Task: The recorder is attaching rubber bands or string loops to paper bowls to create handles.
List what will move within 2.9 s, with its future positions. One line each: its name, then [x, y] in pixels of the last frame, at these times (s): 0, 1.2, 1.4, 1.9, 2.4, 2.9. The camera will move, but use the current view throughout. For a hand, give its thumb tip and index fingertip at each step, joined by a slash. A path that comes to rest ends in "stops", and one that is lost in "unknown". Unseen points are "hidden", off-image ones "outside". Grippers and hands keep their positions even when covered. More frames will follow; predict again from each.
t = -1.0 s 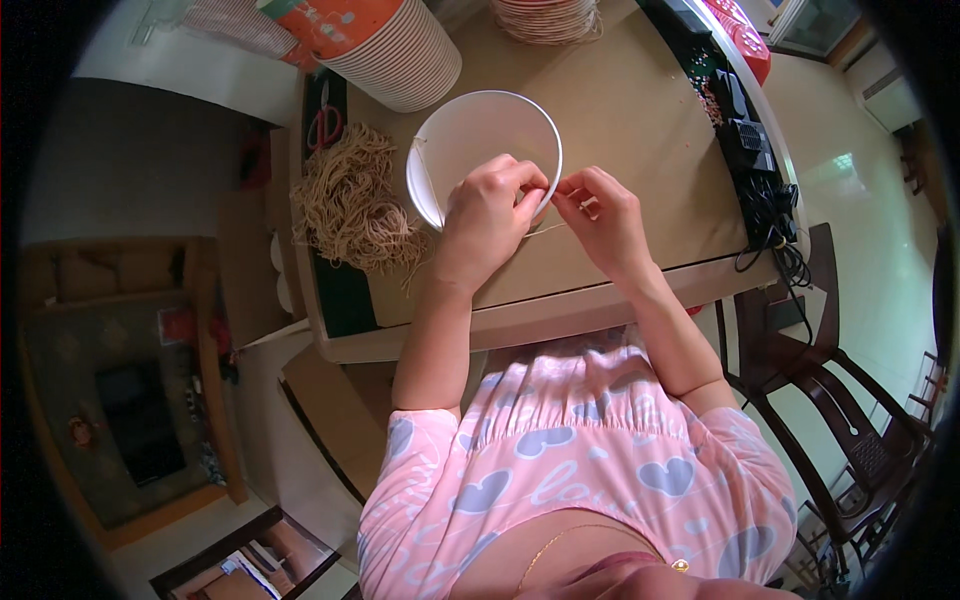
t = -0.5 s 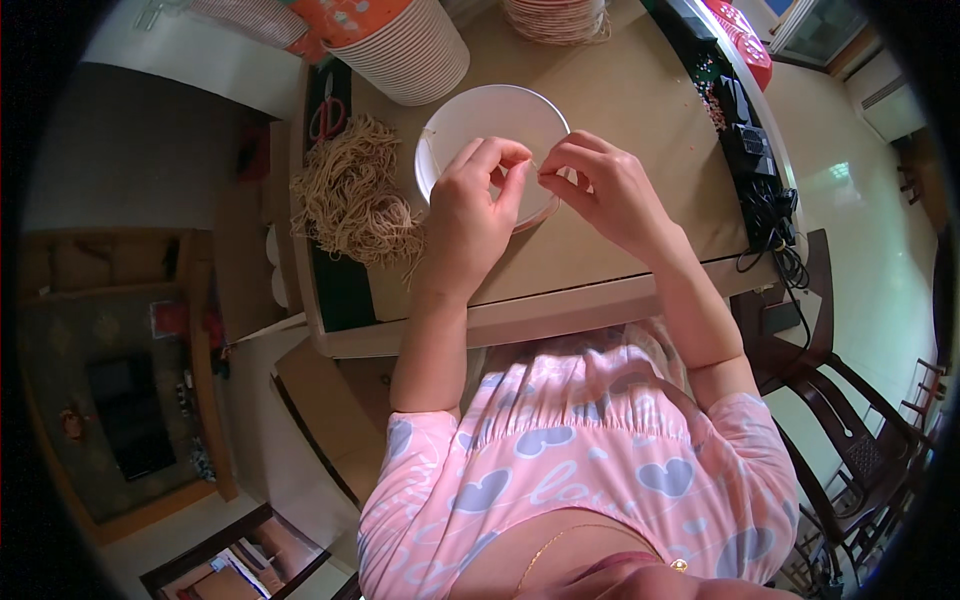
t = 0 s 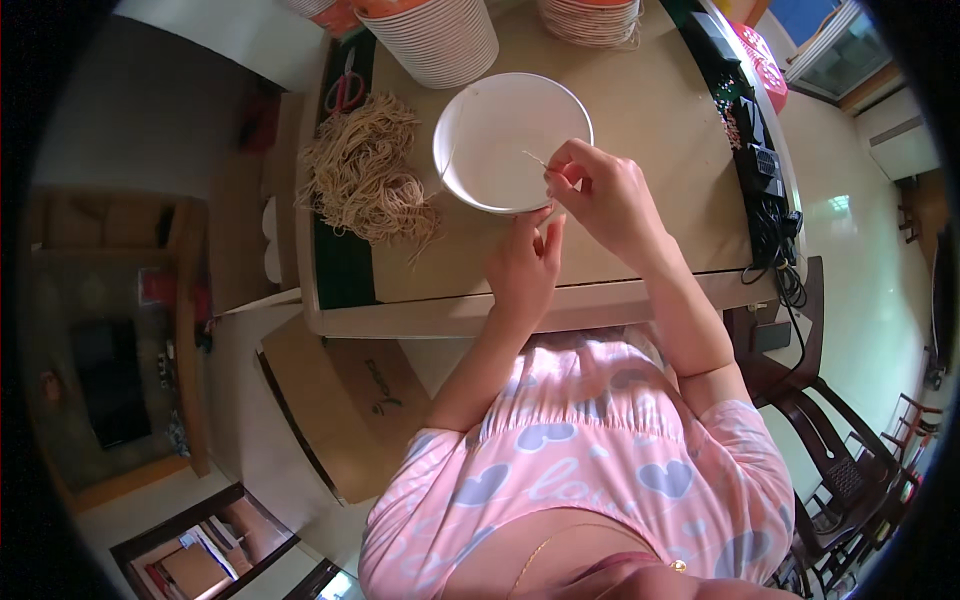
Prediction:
white paper bowl: [511, 142] [504, 167] [497, 169] [496, 175] [509, 179] [506, 163]
beige handle string: [546, 171] [572, 191] [581, 183] [573, 202] [574, 197] [560, 207]
left hand: [556, 225]/[547, 210] [568, 203]/[567, 199] [564, 205]/[561, 206] [557, 219]/[553, 217] [570, 226]/[564, 223] [535, 235]/[540, 215]
right hand: [557, 180]/[560, 172] [573, 188]/[575, 185] [611, 154]/[606, 154] [598, 198]/[595, 182] [573, 179]/[578, 172] [573, 189]/[581, 182]

